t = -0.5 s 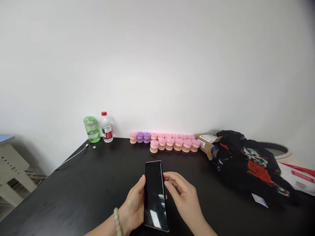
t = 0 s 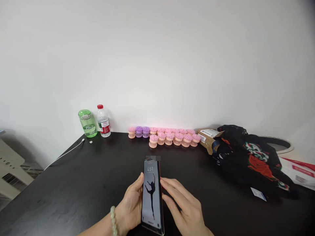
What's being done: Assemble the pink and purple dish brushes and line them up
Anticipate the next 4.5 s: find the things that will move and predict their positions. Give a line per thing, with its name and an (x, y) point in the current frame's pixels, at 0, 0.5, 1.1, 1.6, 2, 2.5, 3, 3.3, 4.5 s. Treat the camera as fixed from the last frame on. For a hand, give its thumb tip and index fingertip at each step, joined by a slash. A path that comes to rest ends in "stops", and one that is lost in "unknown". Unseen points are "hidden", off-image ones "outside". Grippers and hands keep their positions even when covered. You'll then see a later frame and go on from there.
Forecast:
black smartphone: (153, 195) (157, 194) (157, 194) (155, 190) (153, 186) (152, 185) stops
left hand: (146, 172)/(157, 183) (147, 172)/(159, 178) (143, 169)/(158, 171) (140, 167)/(156, 170) (137, 165)/(153, 167) (135, 165)/(153, 167) (135, 165)/(152, 170) (135, 165)/(152, 168) (133, 164)/(151, 164)
right hand: (167, 193)/(159, 182) (177, 185)/(171, 177) (171, 188)/(166, 180) (170, 189)/(165, 179) (171, 191)/(168, 181) (155, 214)/(153, 206) (154, 214)/(151, 205) (159, 210)/(156, 201) (165, 203)/(161, 198)

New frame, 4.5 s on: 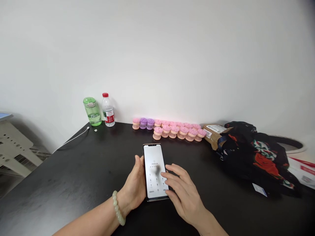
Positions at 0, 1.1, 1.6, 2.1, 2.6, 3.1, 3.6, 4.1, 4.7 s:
right hand: (170, 190)/(165, 185) (179, 185)/(173, 179) (179, 183)/(174, 178) (178, 177)/(174, 172) (178, 179)/(173, 174) (178, 182)/(173, 179) (176, 184)/(171, 183) (176, 185)/(172, 183) (171, 195)/(167, 190)

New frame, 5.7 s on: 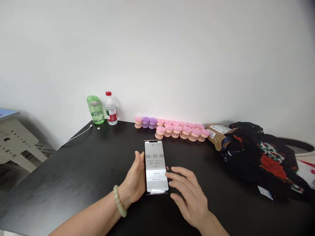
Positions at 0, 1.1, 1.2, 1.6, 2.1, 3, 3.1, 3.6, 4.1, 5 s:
black smartphone: (156, 167) (156, 168) (157, 169) (159, 170) (160, 172) (161, 174) (161, 175) (162, 176) (160, 171) (158, 169)
left hand: (139, 149)/(157, 152) (140, 148)/(157, 151) (141, 149)/(157, 150) (142, 150)/(160, 153) (143, 152)/(161, 152) (144, 154)/(165, 157) (144, 154)/(165, 157) (145, 155)/(165, 157) (143, 151)/(162, 155) (139, 148)/(158, 150)
right hand: (173, 194)/(169, 187) (178, 186)/(173, 183) (177, 185)/(173, 180) (177, 185)/(173, 177) (176, 185)/(173, 174) (171, 188)/(172, 170) (171, 188)/(171, 170) (168, 190)/(170, 170) (175, 190)/(175, 174) (174, 195)/(172, 184)

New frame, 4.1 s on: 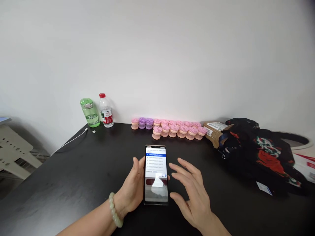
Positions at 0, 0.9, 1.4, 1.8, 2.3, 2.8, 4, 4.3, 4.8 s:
left hand: (138, 154)/(158, 157) (134, 151)/(154, 152) stops
right hand: (173, 194)/(172, 176) (171, 199)/(169, 187) (169, 201)/(167, 187) (163, 215)/(161, 195) (170, 205)/(167, 190) (173, 198)/(169, 187) (172, 201)/(168, 191) (172, 203)/(167, 191) (166, 206)/(164, 192)

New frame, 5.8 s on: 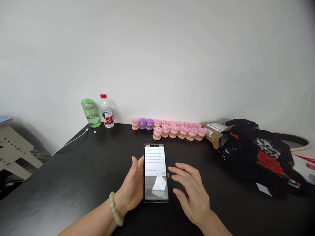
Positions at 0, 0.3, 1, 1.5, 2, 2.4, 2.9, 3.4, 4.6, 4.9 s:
right hand: (176, 187)/(172, 179) (176, 169)/(173, 161) (177, 182)/(172, 174) (176, 186)/(170, 177) (173, 183)/(169, 175) (174, 180)/(171, 173) (176, 184)/(171, 174) (172, 189)/(167, 180) (177, 187)/(172, 179) (171, 190)/(167, 178)

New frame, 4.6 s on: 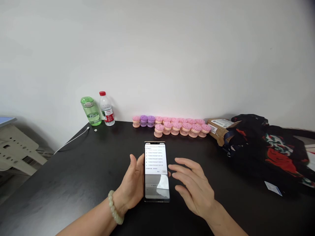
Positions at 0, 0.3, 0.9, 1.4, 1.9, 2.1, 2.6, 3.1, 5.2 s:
black smartphone: (157, 171) (156, 172) (156, 172) (155, 170) (155, 170) (156, 170) (155, 169) (154, 170) (193, 165)
left hand: (135, 151)/(155, 148) (134, 150)/(156, 150) (134, 150)/(157, 150) (131, 149)/(153, 148) (131, 149)/(154, 148) (131, 149)/(154, 148) (131, 150)/(156, 150) (131, 149)/(155, 150) (196, 147)/(195, 153)
right hand: (177, 186)/(172, 177) (171, 189)/(167, 177) (173, 185)/(170, 175) (174, 190)/(170, 180) (171, 195)/(167, 184) (173, 192)/(169, 182) (176, 186)/(171, 178) (175, 186)/(171, 178) (227, 146)/(223, 140)

